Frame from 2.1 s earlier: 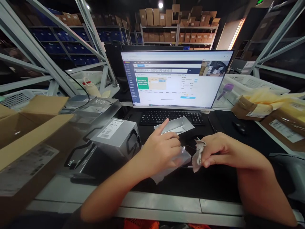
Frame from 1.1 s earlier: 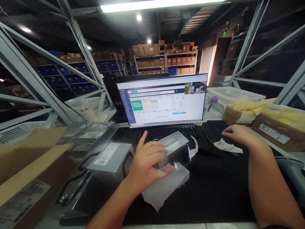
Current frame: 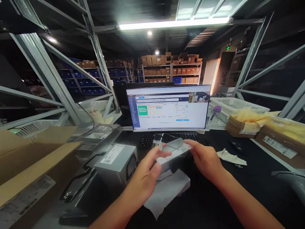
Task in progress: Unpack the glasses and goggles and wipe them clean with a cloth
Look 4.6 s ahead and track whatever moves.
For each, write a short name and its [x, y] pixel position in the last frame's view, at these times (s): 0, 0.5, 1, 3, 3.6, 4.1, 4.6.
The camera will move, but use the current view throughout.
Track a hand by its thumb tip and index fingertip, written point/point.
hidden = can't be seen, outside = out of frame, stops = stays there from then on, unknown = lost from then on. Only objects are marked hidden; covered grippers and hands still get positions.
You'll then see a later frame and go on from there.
clear-lens glasses: [173, 150] [179, 158] [176, 156] [169, 146] [175, 144] [182, 146] [181, 147]
small white cleaning cloth: [232, 157] [232, 157] [232, 157] hidden [173, 144] [188, 148] [184, 148]
translucent white protective sleeve: [167, 192] [167, 192] [166, 187] [179, 178] stops
left hand: [159, 166]/[165, 147] [185, 196]/[185, 170] [184, 189]/[182, 183] [159, 151]/[162, 141] [167, 150]/[167, 138] [177, 155]/[179, 143] [173, 156]/[177, 141]

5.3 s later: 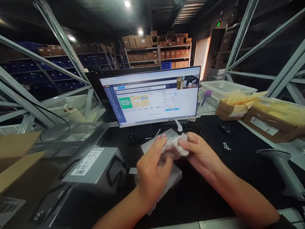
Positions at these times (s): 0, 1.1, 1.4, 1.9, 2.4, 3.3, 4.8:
clear-lens glasses: [170, 142] [169, 142] [172, 142] [174, 152] [171, 158] [170, 165] [170, 145]
small white cleaning cloth: [176, 146] [173, 149] [178, 145] [225, 118] [185, 159] [180, 167] [173, 160]
left hand: [165, 154]/[167, 140] [163, 155]/[166, 139] [165, 154]/[169, 139] [162, 154]/[167, 138] [164, 159]/[169, 146] [167, 164]/[169, 163] [172, 161]/[169, 148]
right hand: [179, 142]/[195, 146] [174, 149]/[195, 153] [186, 136]/[201, 143] [228, 117]/[245, 129] [184, 167]/[197, 161] [177, 175]/[198, 176] [165, 168]/[188, 177]

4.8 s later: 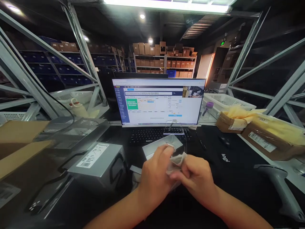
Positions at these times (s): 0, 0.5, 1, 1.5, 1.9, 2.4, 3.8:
clear-lens glasses: [175, 148] [180, 149] [176, 144] [178, 142] [175, 144] [167, 145] hidden
small white cleaning cloth: [176, 163] [190, 156] [186, 144] [185, 140] [181, 143] [181, 150] [210, 151]
left hand: [175, 163]/[174, 150] [170, 170]/[182, 160] [177, 159]/[175, 153] [180, 160]/[180, 158] [177, 159]/[177, 157] [163, 148]/[163, 144] [137, 163]/[139, 153]
right hand: [171, 168]/[192, 180] [183, 159]/[207, 161] [187, 144]/[202, 150] [192, 140]/[200, 148] [186, 144]/[189, 144] [185, 148]/[199, 148] unknown

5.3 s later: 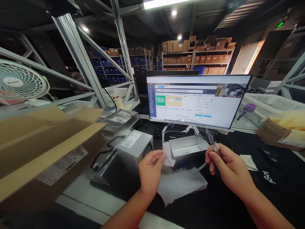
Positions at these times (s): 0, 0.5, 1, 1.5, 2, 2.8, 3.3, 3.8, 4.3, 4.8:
clear-lens glasses: [193, 134] [201, 147] [197, 170] [207, 133] [218, 143] [196, 161] [201, 167] [190, 180] [184, 185] [190, 189]
translucent white protective sleeve: [182, 184] [182, 184] [182, 184] [182, 184] [183, 182] [176, 177] [171, 198] [170, 193] [165, 190] [170, 186]
small white paper strip: [168, 155] [177, 168] [181, 176] [211, 139] [231, 142] [203, 160] [201, 164] [191, 179] [183, 180] [189, 184]
left hand: [165, 155]/[164, 153] [171, 158]/[169, 153] [170, 174]/[176, 181] [185, 168]/[189, 168] [188, 164]/[191, 168] [177, 182]/[169, 160] [175, 178]/[177, 181] [169, 176]/[176, 180] [176, 178]/[172, 175] [181, 171]/[184, 175]
right hand: [211, 151]/[208, 158] [219, 157]/[214, 162] [210, 164]/[210, 170] [231, 136]/[228, 136] [249, 140]/[242, 139] [218, 154]/[213, 154] [219, 157]/[215, 155] [204, 173]/[202, 173] [197, 178]/[189, 178] [203, 181]/[194, 181]

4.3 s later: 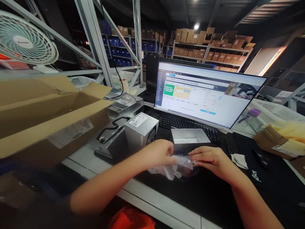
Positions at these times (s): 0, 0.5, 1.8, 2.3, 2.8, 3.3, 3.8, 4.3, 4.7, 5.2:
clear-lens glasses: [183, 167] [188, 169] [169, 166] [172, 166] hidden hidden hidden hidden hidden hidden
translucent white protective sleeve: [164, 168] [170, 166] [155, 162] [163, 165] [199, 161] [258, 131] [255, 134] [227, 143] [223, 157] [188, 164]
small white paper strip: [182, 162] [188, 166] [169, 163] hidden hidden hidden hidden hidden hidden hidden
gray pouch with blue drawstring: hidden hidden hidden hidden hidden [166, 158] [181, 163] [179, 188] [177, 168] [175, 163]
left hand: [175, 160]/[172, 158] [181, 155]/[183, 158] [149, 175]/[151, 187] [164, 182]/[162, 199] [194, 175]/[188, 189] [185, 161]/[187, 162] [179, 158]/[175, 163] [176, 185]/[179, 191] [164, 157]/[174, 146] [160, 153]/[166, 132]
right hand: [195, 162]/[188, 161] [201, 165]/[192, 164] [182, 168]/[173, 168] [182, 166]/[176, 168] [203, 160]/[194, 162] [241, 138]/[243, 133] [237, 137]/[234, 134] [222, 142]/[219, 140] [217, 150]/[215, 149] [200, 159]/[191, 159]

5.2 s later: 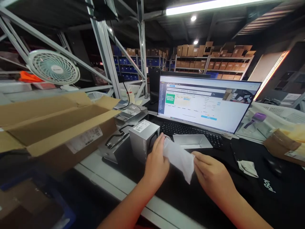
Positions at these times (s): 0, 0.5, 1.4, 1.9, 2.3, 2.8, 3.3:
translucent white protective sleeve: [179, 158] [181, 150] [169, 156] hidden hidden hidden hidden
gray pouch with blue drawstring: [174, 164] [172, 159] [163, 156] [165, 172] [166, 173] [170, 169] [178, 172]
left hand: [161, 156]/[166, 136] [165, 157]/[170, 139] [177, 176]/[188, 158] [165, 187]/[170, 178] [172, 195]/[173, 195] [170, 196]/[164, 216] [155, 197]/[148, 209]
right hand: [197, 159]/[188, 160] [190, 155]/[187, 161] [185, 164]/[178, 162] [177, 168]/[174, 171] [181, 167]/[182, 171] [188, 171]/[188, 172] [204, 149]/[203, 145]

